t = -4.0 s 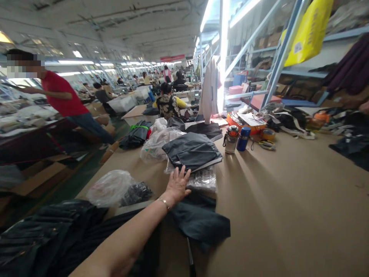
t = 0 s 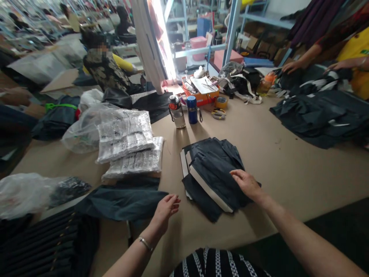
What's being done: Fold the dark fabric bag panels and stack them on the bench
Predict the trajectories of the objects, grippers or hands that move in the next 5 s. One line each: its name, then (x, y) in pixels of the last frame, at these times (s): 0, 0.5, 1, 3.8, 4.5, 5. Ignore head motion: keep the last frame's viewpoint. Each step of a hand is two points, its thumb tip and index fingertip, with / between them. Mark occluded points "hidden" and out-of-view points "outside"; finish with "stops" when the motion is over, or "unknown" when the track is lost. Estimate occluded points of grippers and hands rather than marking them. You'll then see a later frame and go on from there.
dark fabric bag panel: (219, 171) (222, 171) (207, 188) (320, 128) stops
dark fabric bag panel: hidden hidden (238, 174) (238, 174) (234, 165) (255, 174)
left hand: (179, 193)/(179, 196) (203, 189)/(206, 186) (205, 169)/(203, 176) (194, 181)/(194, 181) (209, 183)/(210, 182) (221, 165)/(220, 166)
right hand: (230, 176)/(227, 175) (214, 190)/(210, 185) (247, 164)/(241, 161) unknown

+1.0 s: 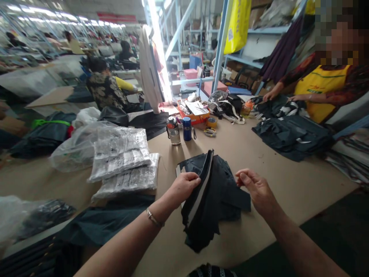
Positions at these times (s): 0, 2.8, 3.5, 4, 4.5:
dark fabric bag panel: (205, 200) (283, 146) stops
dark fabric bag panel: (234, 192) (234, 192) (227, 178) (244, 184) (228, 179)
left hand: (203, 181)/(201, 188) (191, 196)/(191, 196) (205, 197)/(206, 197) (216, 178)/(215, 180) (221, 180)/(224, 183)

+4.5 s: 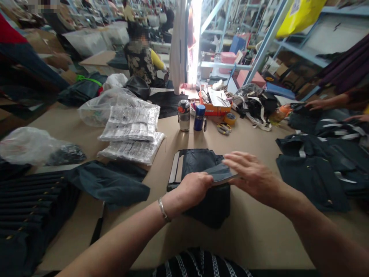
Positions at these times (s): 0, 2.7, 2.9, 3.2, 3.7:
dark fabric bag panel: (213, 189) (296, 180) stops
dark fabric bag panel: (197, 162) (197, 162) (206, 185) (209, 191) (197, 187)
left hand: (209, 185)/(211, 189) (181, 187)/(179, 183) (181, 190)/(178, 186) (184, 184)/(185, 186) (189, 181)/(188, 179)

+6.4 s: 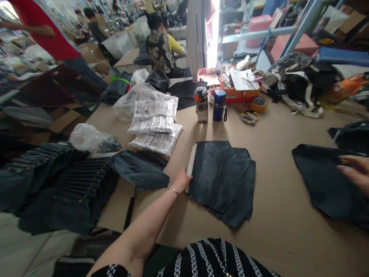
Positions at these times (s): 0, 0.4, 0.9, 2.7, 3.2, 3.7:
dark fabric bag panel: (328, 194) (362, 190) (362, 190) (362, 190) hidden hidden
dark fabric bag panel: (220, 181) (224, 187) (213, 189) (241, 202) (286, 183) hidden
dark fabric bag panel: hidden hidden hidden hidden (213, 194) (221, 184)
left hand: (191, 177)/(187, 173) (198, 175)/(198, 177) (206, 177)/(203, 175) (215, 164)/(220, 169) (220, 153)/(220, 150) (199, 177)/(196, 173)

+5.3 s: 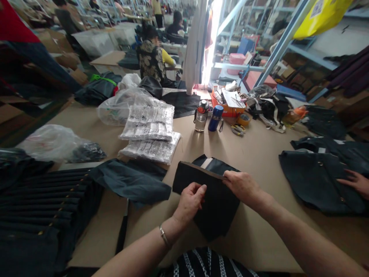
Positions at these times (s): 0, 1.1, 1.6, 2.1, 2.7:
dark fabric bag panel: (209, 200) (243, 208) (219, 223) (246, 180) (273, 180)
dark fabric bag panel: (214, 164) (214, 164) (214, 164) (214, 164) (214, 197)
left hand: (205, 185)/(203, 191) (183, 180)/(187, 175) (194, 169)/(199, 172) (222, 163)/(222, 158) (195, 187)/(195, 186)

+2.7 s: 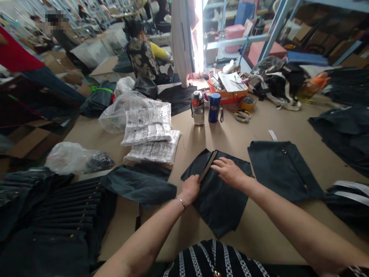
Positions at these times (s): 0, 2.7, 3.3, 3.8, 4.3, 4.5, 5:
dark fabric bag panel: (219, 192) (274, 175) stops
dark fabric bag panel: (140, 185) (140, 185) (137, 182) (142, 188) (157, 189) (151, 189) (159, 194)
left hand: (199, 184)/(200, 182) (123, 206)/(121, 205) (127, 194)/(131, 194) (131, 187)/(134, 191) (145, 185)/(146, 186) (151, 183)/(152, 181) (134, 184)/(135, 186)
right hand: (220, 172)/(212, 167) (205, 179)/(205, 164) (141, 186)/(147, 187) (147, 199)/(155, 201) (173, 184)/(177, 179) (157, 198)/(159, 183) (168, 185)/(170, 183)

